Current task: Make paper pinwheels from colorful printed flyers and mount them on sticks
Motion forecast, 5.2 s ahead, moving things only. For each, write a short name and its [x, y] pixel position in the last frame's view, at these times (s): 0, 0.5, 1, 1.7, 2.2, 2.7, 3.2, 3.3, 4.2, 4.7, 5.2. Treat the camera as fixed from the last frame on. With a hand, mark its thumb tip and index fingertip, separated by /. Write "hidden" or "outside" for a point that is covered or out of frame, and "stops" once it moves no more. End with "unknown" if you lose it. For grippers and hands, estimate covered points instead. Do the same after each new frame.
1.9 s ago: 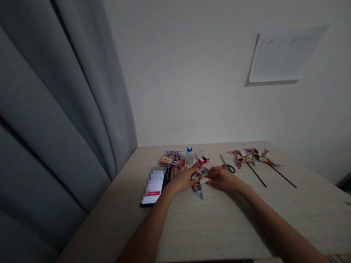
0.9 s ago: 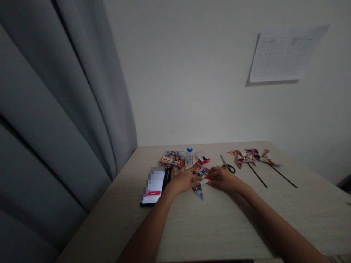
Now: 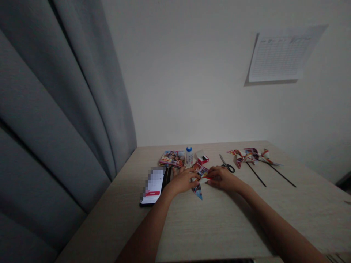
left hand: [199, 184]/[200, 180] [198, 183]/[199, 181] [197, 184]/[199, 173] [196, 188]/[202, 172] [193, 183]/[197, 169] [194, 183]/[199, 168] [193, 178]/[196, 166] [192, 177]/[195, 166] [187, 163]/[184, 159] [190, 163]/[186, 159] [189, 163]/[187, 160]

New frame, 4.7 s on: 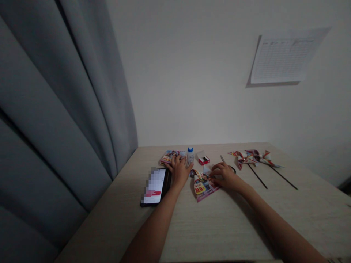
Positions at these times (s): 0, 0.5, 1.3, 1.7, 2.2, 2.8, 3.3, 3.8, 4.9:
glue bottle with blue top: [190, 157] [191, 157] [203, 160] [206, 161] [212, 160] [217, 161] [213, 165] [209, 168] [213, 165]
left hand: [191, 164]/[187, 159] [190, 163]/[188, 161] [202, 168]/[199, 166] [204, 170]/[201, 166] [201, 171]/[200, 166] [197, 177]/[196, 171] [198, 180]/[196, 171] stops
right hand: [212, 180]/[209, 177] [212, 180]/[209, 177] [213, 173]/[204, 162] [213, 176]/[203, 162] [217, 168]/[211, 155] [215, 166]/[214, 156] [210, 169]/[211, 171] [206, 173]/[207, 173] [209, 167]/[209, 167]

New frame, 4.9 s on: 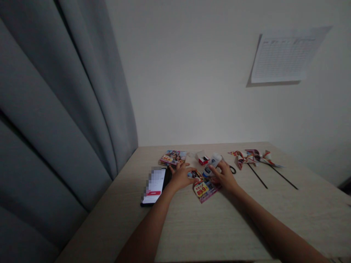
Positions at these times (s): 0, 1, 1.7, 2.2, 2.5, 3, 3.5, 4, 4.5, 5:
glue bottle with blue top: [213, 164] hidden [211, 167] [204, 165] [203, 164] [198, 155] [195, 157] [192, 156] [191, 156] [189, 157]
left hand: [199, 181]/[197, 171] [199, 181]/[196, 171] [199, 179]/[195, 166] [199, 170]/[198, 170] [202, 173]/[199, 171] [194, 166]/[192, 163] [192, 165]/[190, 161] [190, 165]/[188, 164] [189, 165]/[188, 163] [188, 165]/[185, 160]

